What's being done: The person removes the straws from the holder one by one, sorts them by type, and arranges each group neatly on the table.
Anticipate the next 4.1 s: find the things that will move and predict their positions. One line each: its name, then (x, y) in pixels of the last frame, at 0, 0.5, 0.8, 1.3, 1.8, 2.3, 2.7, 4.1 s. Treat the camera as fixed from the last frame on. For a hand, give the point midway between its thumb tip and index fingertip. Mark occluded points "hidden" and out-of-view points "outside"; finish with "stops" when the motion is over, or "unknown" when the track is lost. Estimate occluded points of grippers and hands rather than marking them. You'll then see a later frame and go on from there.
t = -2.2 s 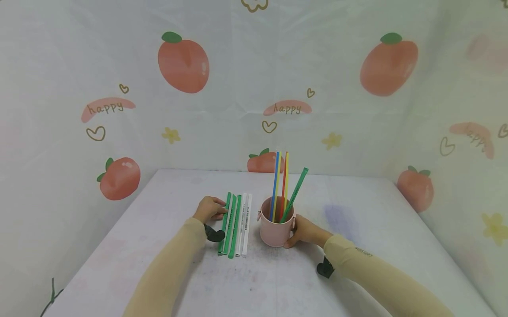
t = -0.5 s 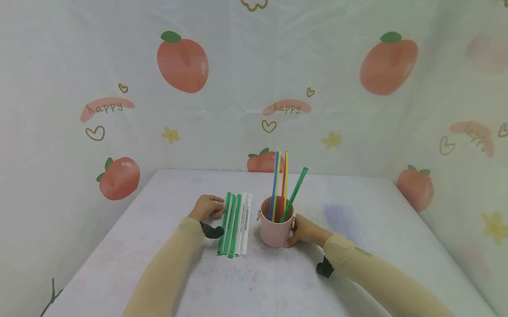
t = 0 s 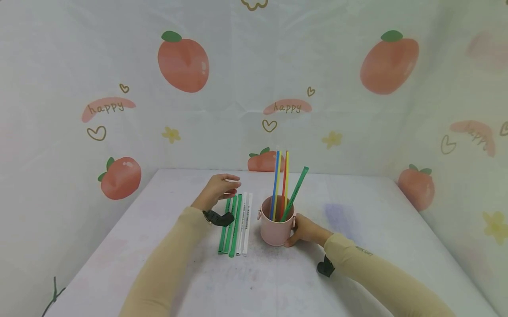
green wrapped straw: (294, 195) (294, 195) (294, 195) (294, 195) (294, 195) (298, 197) (297, 199) (267, 176)
left hand: (237, 183) (270, 183) (281, 191) (288, 199) (290, 202) (292, 208) (292, 209) (265, 172)

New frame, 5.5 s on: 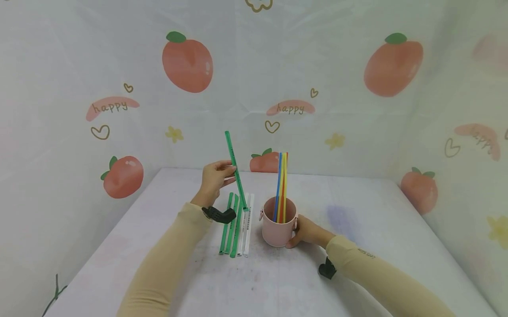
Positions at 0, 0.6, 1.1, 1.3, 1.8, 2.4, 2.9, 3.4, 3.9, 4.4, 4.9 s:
green wrapped straw: (237, 171) (226, 184) (222, 197) (222, 203) (222, 212) (223, 216) (223, 218) stops
left hand: (231, 165) (221, 177) (218, 191) (218, 196) (218, 206) (220, 209) (220, 210) stops

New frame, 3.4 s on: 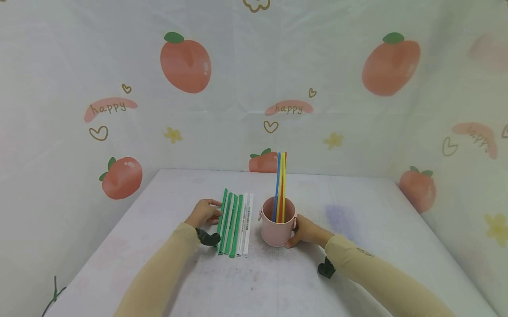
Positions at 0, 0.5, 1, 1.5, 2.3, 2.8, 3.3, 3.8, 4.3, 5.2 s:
left hand: (218, 211) (218, 212) (217, 212) (216, 213) (216, 211) (229, 188) (257, 180) (272, 185) (276, 186) (273, 180)

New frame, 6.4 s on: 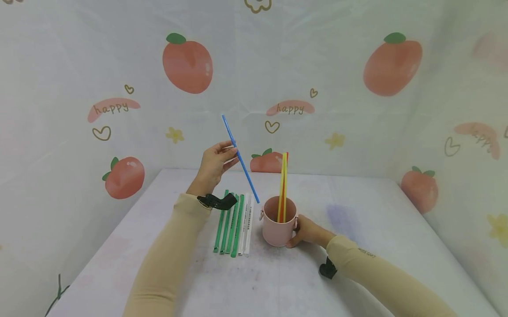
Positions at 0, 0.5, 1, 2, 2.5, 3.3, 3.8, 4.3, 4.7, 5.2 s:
blue straw: (240, 159) (221, 166) (212, 189) (212, 219) (212, 222) (213, 223) (213, 223) (213, 223) (223, 195) (223, 195)
left hand: (232, 145) (214, 153) (207, 176) (208, 206) stops

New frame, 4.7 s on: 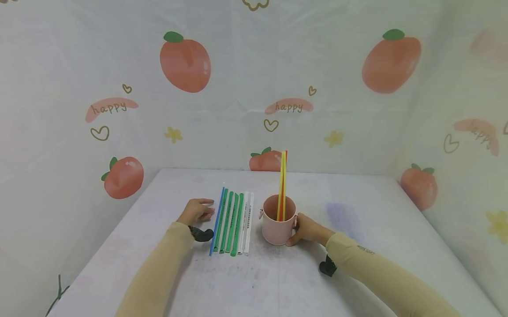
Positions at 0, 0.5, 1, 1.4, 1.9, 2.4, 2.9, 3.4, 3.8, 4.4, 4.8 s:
left hand: (209, 208) (210, 208) (216, 198) (239, 177) (266, 171) (276, 179) (275, 179) (285, 184) (279, 176) (278, 180) (282, 187)

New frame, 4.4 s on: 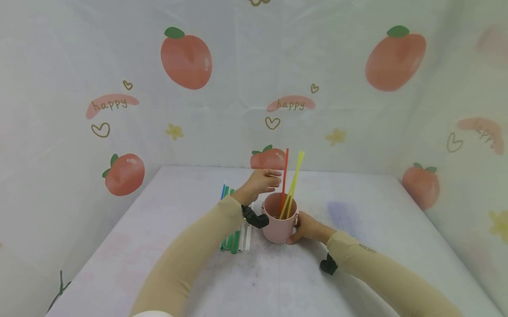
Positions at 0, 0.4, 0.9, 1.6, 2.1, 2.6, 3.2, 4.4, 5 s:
red straw: (284, 182) (285, 182) (284, 182) (276, 174) (270, 166) (259, 161) (248, 170) (224, 196) (217, 207)
left hand: (279, 178) (283, 185) (283, 186) (276, 171) (267, 157) (255, 149) (245, 156) (221, 185) (215, 195)

